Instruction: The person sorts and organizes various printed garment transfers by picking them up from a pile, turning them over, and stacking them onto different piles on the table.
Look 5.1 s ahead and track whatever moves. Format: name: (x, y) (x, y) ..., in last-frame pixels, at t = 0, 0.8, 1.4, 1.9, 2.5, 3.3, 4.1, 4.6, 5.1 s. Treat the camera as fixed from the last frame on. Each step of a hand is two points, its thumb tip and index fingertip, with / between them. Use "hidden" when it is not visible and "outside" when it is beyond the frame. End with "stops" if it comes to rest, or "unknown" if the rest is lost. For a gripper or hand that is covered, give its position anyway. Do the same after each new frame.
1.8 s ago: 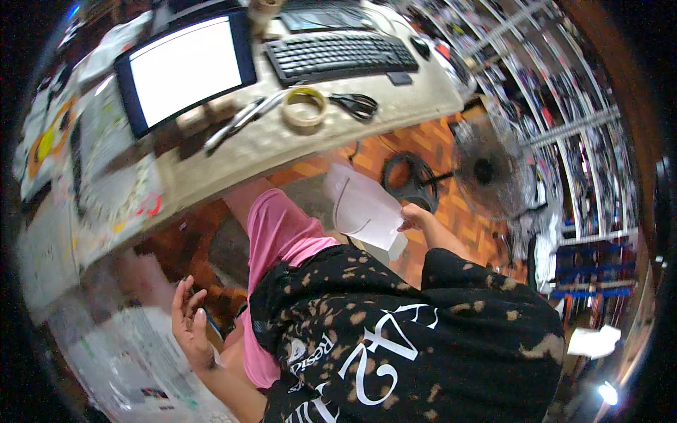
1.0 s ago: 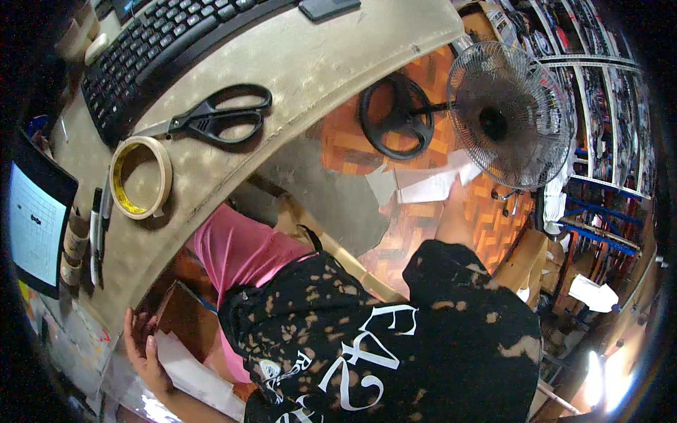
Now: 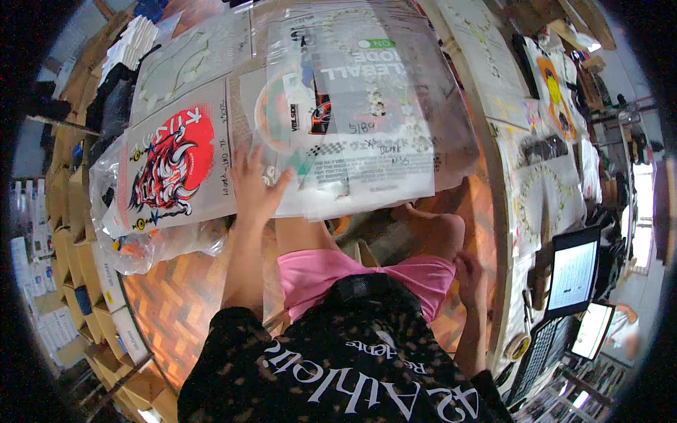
Pickleball Mode On transfer sheet: (358, 63) (369, 65) (391, 102) (387, 106) (382, 117) (331, 114) (307, 94) stops
floral racket transfer sheet with handwritten note: (354, 69) (354, 69) (354, 69) (354, 69) (354, 69) (343, 91) (340, 89) (358, 96) (361, 94)
left hand: (286, 172)/(260, 147) (320, 173)/(298, 140) (318, 170)/(295, 138) (361, 172)/(363, 142) (352, 162)/(357, 150) (284, 126)/(279, 123) (328, 133)/(309, 112) (322, 132)/(313, 118) (318, 130)/(314, 121)
right hand: (457, 261)/(458, 254) (343, 104)/(345, 94) (439, 153)/(439, 150) (467, 128)/(459, 119) (608, 358)/(620, 345) (417, 156)/(430, 135) (407, 159)/(428, 137) (396, 184)/(412, 152) (401, 178)/(413, 158)

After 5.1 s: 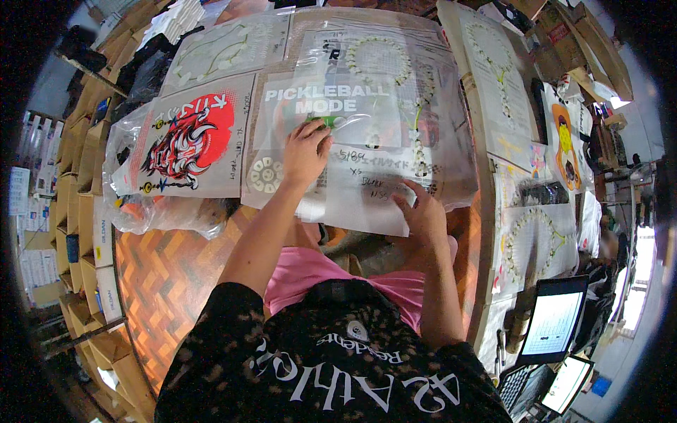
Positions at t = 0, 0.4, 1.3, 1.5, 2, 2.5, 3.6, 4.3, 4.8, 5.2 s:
Pickleball Mode On transfer sheet: (326, 106) (343, 107) (426, 114) (436, 123) (384, 290) (365, 393) (335, 420) hidden hidden hidden
left hand: (330, 139)/(327, 130) (339, 146)/(340, 137) (338, 149)/(333, 128) (336, 148)/(331, 128) (334, 146)/(329, 129) (325, 124)/(322, 113) (300, 92)/(290, 76) (325, 149)/(316, 126) (324, 153)/(314, 128) (325, 153)/(315, 138)
right hand: (396, 199)/(412, 183) (410, 135)/(414, 129) (480, 189)/(483, 178) (484, 197)/(485, 188) (418, 333)/(419, 329) (339, 404)/(343, 402) (361, 347)/(354, 346) (417, 251)/(423, 242) (401, 186)/(405, 187) (387, 192)/(387, 183)

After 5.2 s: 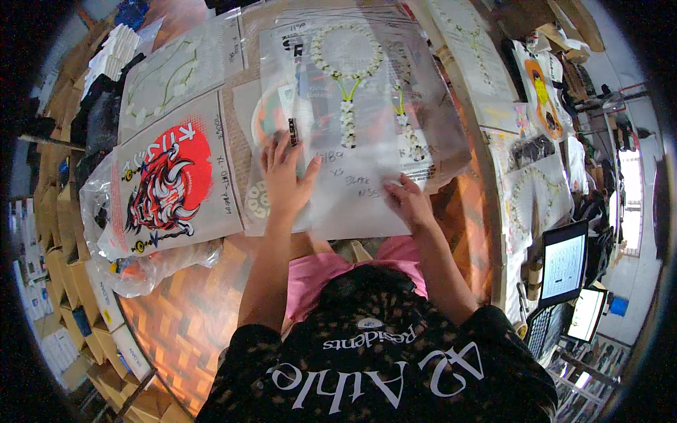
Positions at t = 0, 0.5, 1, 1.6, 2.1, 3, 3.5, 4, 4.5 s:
floral racket transfer sheet with handwritten note: (347, 104) (334, 104) (325, 100) (323, 98) (325, 112) (326, 133) (342, 138) (347, 142) (342, 149)
left hand: (317, 161)/(302, 146) (303, 160)/(296, 152) (298, 158)/(291, 149) (297, 156)/(290, 146) (301, 171)/(292, 161) (341, 236)/(323, 192) (330, 241)/(313, 198) (333, 240)/(319, 207) (355, 253)/(348, 223)
right hand: (388, 183)/(384, 173) (427, 190)/(421, 185) (432, 206)/(428, 206) (422, 214)/(421, 210) (387, 198)/(380, 194) (379, 216)/(385, 184) (407, 210)/(397, 191) (409, 211)/(397, 198) (379, 241)/(387, 210)

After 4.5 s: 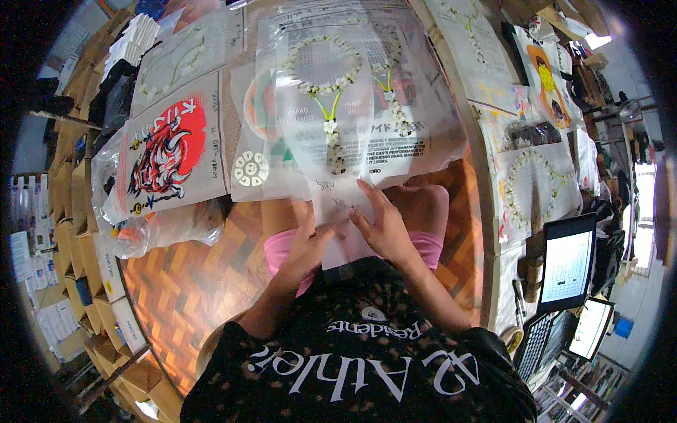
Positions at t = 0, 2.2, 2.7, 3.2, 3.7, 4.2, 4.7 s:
floral racket transfer sheet with handwritten note: (331, 125) (621, 325) (634, 236) (628, 214) (626, 206) (618, 174) (512, 40)
floral racket transfer sheet: (383, 79) (383, 79) (383, 79) (383, 79) (383, 79) (376, 71) (336, 88)
right hand: (354, 212)/(366, 181) (592, 352)/(596, 346) (609, 310)/(611, 299) (605, 300)/(607, 291) (600, 296)/(601, 281) (591, 283)/(591, 270) (539, 217)/(541, 194)

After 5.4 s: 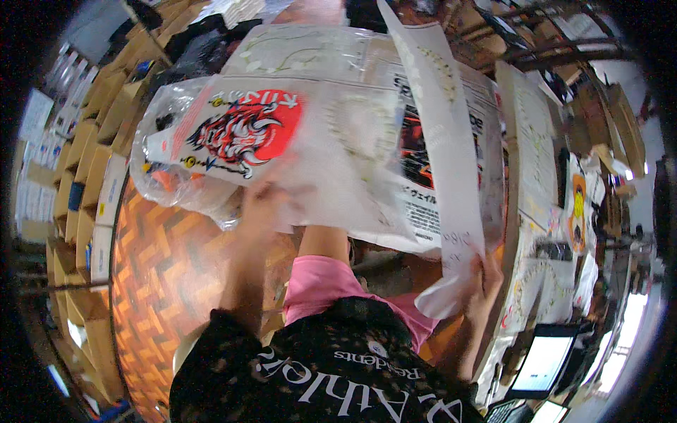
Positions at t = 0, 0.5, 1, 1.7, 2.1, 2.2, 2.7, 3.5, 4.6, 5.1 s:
floral racket transfer sheet with handwritten note: (450, 159) (394, 170) (404, 172) (396, 178) (395, 188) (399, 189) (402, 193) (404, 202) (405, 201) (423, 208)
floral racket transfer sheet: (354, 159) (337, 98) (413, 195) (395, 203) (396, 209) (400, 210) (398, 209) (398, 221) (398, 224) (421, 218)
left hand: (286, 200)/(288, 161) (298, 85)/(300, 31) (315, 254)/(323, 213) (321, 246)/(331, 225) (329, 225)/(338, 217) (334, 224)/(345, 216) (333, 247)/(346, 243) (350, 244)/(359, 232) (385, 289)/(379, 238) (398, 322)/(403, 267)
right hand: (473, 259)/(474, 245) (403, 235)/(403, 226) (443, 243)/(419, 232) (430, 253)/(423, 246) (428, 259)/(431, 244) (429, 260)/(431, 247) (432, 261)/(439, 250) (424, 274)/(422, 266) (401, 279)/(418, 257) (407, 278)/(419, 259)

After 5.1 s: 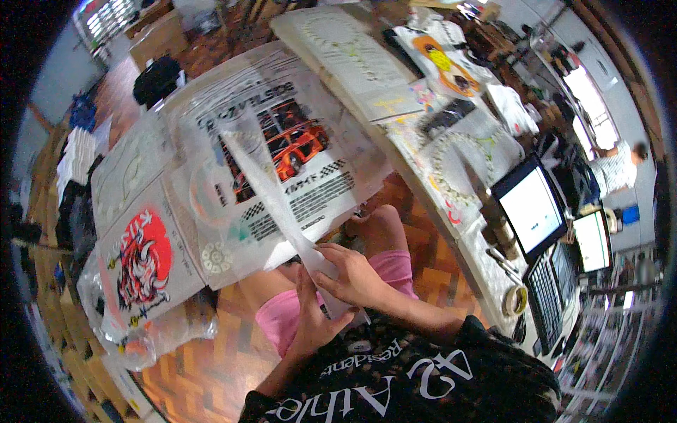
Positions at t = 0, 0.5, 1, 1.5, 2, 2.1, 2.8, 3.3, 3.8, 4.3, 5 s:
floral racket transfer sheet with handwritten note: (280, 211) (277, 207) (281, 186) (264, 203) (294, 208) (315, 205) (587, 312) (542, 329) (541, 339) (546, 310) (550, 316)
floral racket transfer sheet: (286, 220) (285, 218) (287, 197) (278, 204) (295, 211) (317, 208) (585, 317) (544, 327) (543, 335) (545, 308) (549, 314)
left hand: (350, 309)/(311, 267) (327, 295)/(302, 266) (343, 295)/(320, 263) (343, 298)/(332, 270) (325, 301)/(309, 266) (327, 306)/(313, 266) (355, 303)/(360, 254) (344, 299)/(342, 255) (340, 288)/(335, 251) (268, 177)/(258, 165) (228, 192)/(211, 186)
right hand: (318, 275)/(316, 251) (322, 268)/(324, 247) (320, 258)/(327, 246) (334, 246)/(337, 243) (312, 249)/(319, 234) (329, 250)/(335, 232) (571, 347)/(576, 350) (565, 342)/(553, 357) (544, 364)/(554, 360) (579, 287)/(585, 285) (372, 213)/(375, 203)

